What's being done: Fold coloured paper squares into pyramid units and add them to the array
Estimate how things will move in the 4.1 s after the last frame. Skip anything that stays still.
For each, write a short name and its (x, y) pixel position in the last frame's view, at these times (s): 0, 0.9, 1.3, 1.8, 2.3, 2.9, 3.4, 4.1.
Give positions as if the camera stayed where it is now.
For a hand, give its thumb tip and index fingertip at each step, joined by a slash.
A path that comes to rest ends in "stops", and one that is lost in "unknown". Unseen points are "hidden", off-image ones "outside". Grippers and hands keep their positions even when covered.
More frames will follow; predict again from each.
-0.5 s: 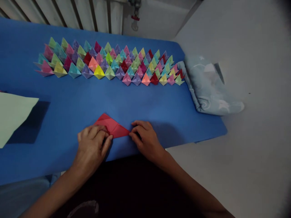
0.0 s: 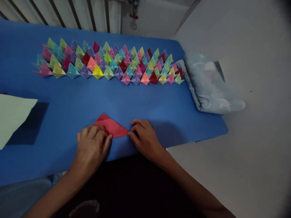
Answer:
red folded origami paper: (110, 127) (109, 127) (106, 129) (106, 134) (107, 153) (111, 141) (113, 135) (114, 133)
left hand: (110, 134)/(108, 136) (100, 144)/(116, 135) (94, 152)/(107, 139) (104, 151)/(106, 142) (93, 157)/(96, 156) (100, 145)/(99, 147) (102, 137)/(107, 136) (109, 142)/(110, 138)
right hand: (131, 130)/(131, 135) (134, 131)/(133, 131) (129, 131)/(125, 128) (122, 142)/(120, 129) (114, 156)/(117, 127) (109, 135)/(110, 123) (110, 126)/(104, 117) (123, 128)/(122, 125)

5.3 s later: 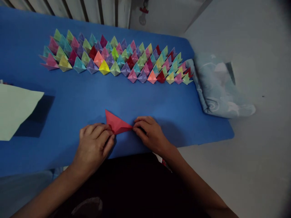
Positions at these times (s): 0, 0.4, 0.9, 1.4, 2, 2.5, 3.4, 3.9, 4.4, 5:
red folded origami paper: (116, 124) (117, 123) (117, 123) (117, 122) (116, 123) (115, 121) (114, 126) (112, 133) (108, 136) (111, 142)
left hand: (113, 134)/(114, 134) (114, 132)/(113, 134) (115, 131)/(113, 135) (115, 130)/(112, 133) (112, 131)/(108, 132) (114, 137)/(127, 131) (96, 147)/(111, 135) (97, 155)/(108, 140) (99, 151)/(98, 135) (101, 160)/(100, 149)
right hand: (134, 127)/(132, 129) (135, 127)/(133, 128) (135, 126)/(133, 129) (134, 125)/(134, 129) (134, 126)/(135, 128) (134, 126)/(134, 129) (134, 126)/(134, 129) (122, 135)/(119, 126) (121, 142)/(118, 135) (124, 153)/(119, 146)

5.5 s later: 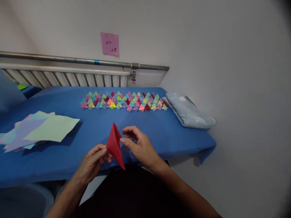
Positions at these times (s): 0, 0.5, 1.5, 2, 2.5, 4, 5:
red folded origami paper: (115, 145) (117, 148) (125, 152) (118, 161) (117, 163) (116, 152) (116, 150)
left hand: (108, 149)/(109, 151) (109, 151)/(109, 154) (116, 152)/(115, 155) (116, 146)/(116, 153) (115, 150)/(110, 152) (117, 143)/(113, 147) (118, 151)/(117, 154)
right hand: (121, 138)/(122, 133) (121, 142)/(122, 133) (120, 151)/(120, 149) (120, 152)/(113, 153) (118, 155)/(111, 156) (118, 156)/(119, 145) (118, 156)/(121, 152)

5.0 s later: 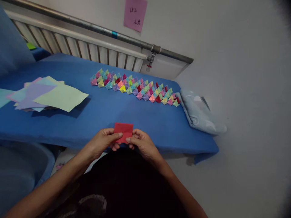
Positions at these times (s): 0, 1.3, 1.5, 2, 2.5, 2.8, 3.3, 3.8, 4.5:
red folded origami paper: (123, 133) (129, 106) stops
left hand: (126, 134)/(123, 136) (126, 105)/(122, 106) (124, 105)/(121, 106) (129, 106)/(132, 107) (128, 106)/(131, 107) (127, 106)/(131, 106) (128, 107)/(127, 107) stops
right hand: (125, 139)/(127, 136) (131, 102)/(130, 102) (131, 104)/(129, 104) (133, 105)/(131, 104) (134, 106)/(129, 105) (133, 109)/(131, 108) (132, 110)/(131, 108) (132, 109)/(131, 107) (133, 108)/(131, 107)

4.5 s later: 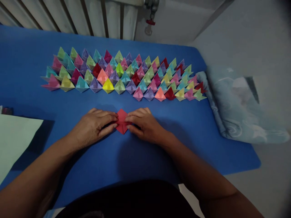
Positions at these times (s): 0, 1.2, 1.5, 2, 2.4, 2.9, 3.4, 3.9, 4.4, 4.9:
left hand: (117, 126)/(119, 122) (113, 118)/(110, 122) (112, 118)/(110, 122) (111, 118)/(118, 115) (111, 118)/(118, 119) (108, 118)/(118, 119) (115, 126)/(120, 122) (116, 123)/(117, 121) (114, 123)/(113, 122) (113, 118)/(111, 121)
right hand: (127, 126)/(124, 124) (130, 117)/(132, 120) (130, 117)/(133, 120) (132, 117)/(133, 119) (136, 117)/(133, 118) (125, 129)/(121, 122) (127, 127)/(124, 122) (124, 125)/(124, 123) (123, 121)/(124, 123) (122, 118)/(124, 121)

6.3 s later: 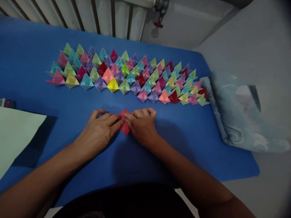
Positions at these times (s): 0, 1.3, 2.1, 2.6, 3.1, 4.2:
red folded origami paper: (125, 122) (124, 122) (125, 122) (127, 124) (127, 115) (133, 130)
left hand: (116, 124)/(125, 122) (114, 130)/(122, 121) (121, 119)/(125, 113) (123, 122)/(124, 113) (131, 124)/(121, 119) (139, 139)/(130, 131)
right hand: (126, 118)/(122, 115) (128, 119)/(123, 111) (139, 113)/(132, 110) (140, 113)/(133, 110) (134, 120)/(131, 120) (135, 128)/(134, 128)

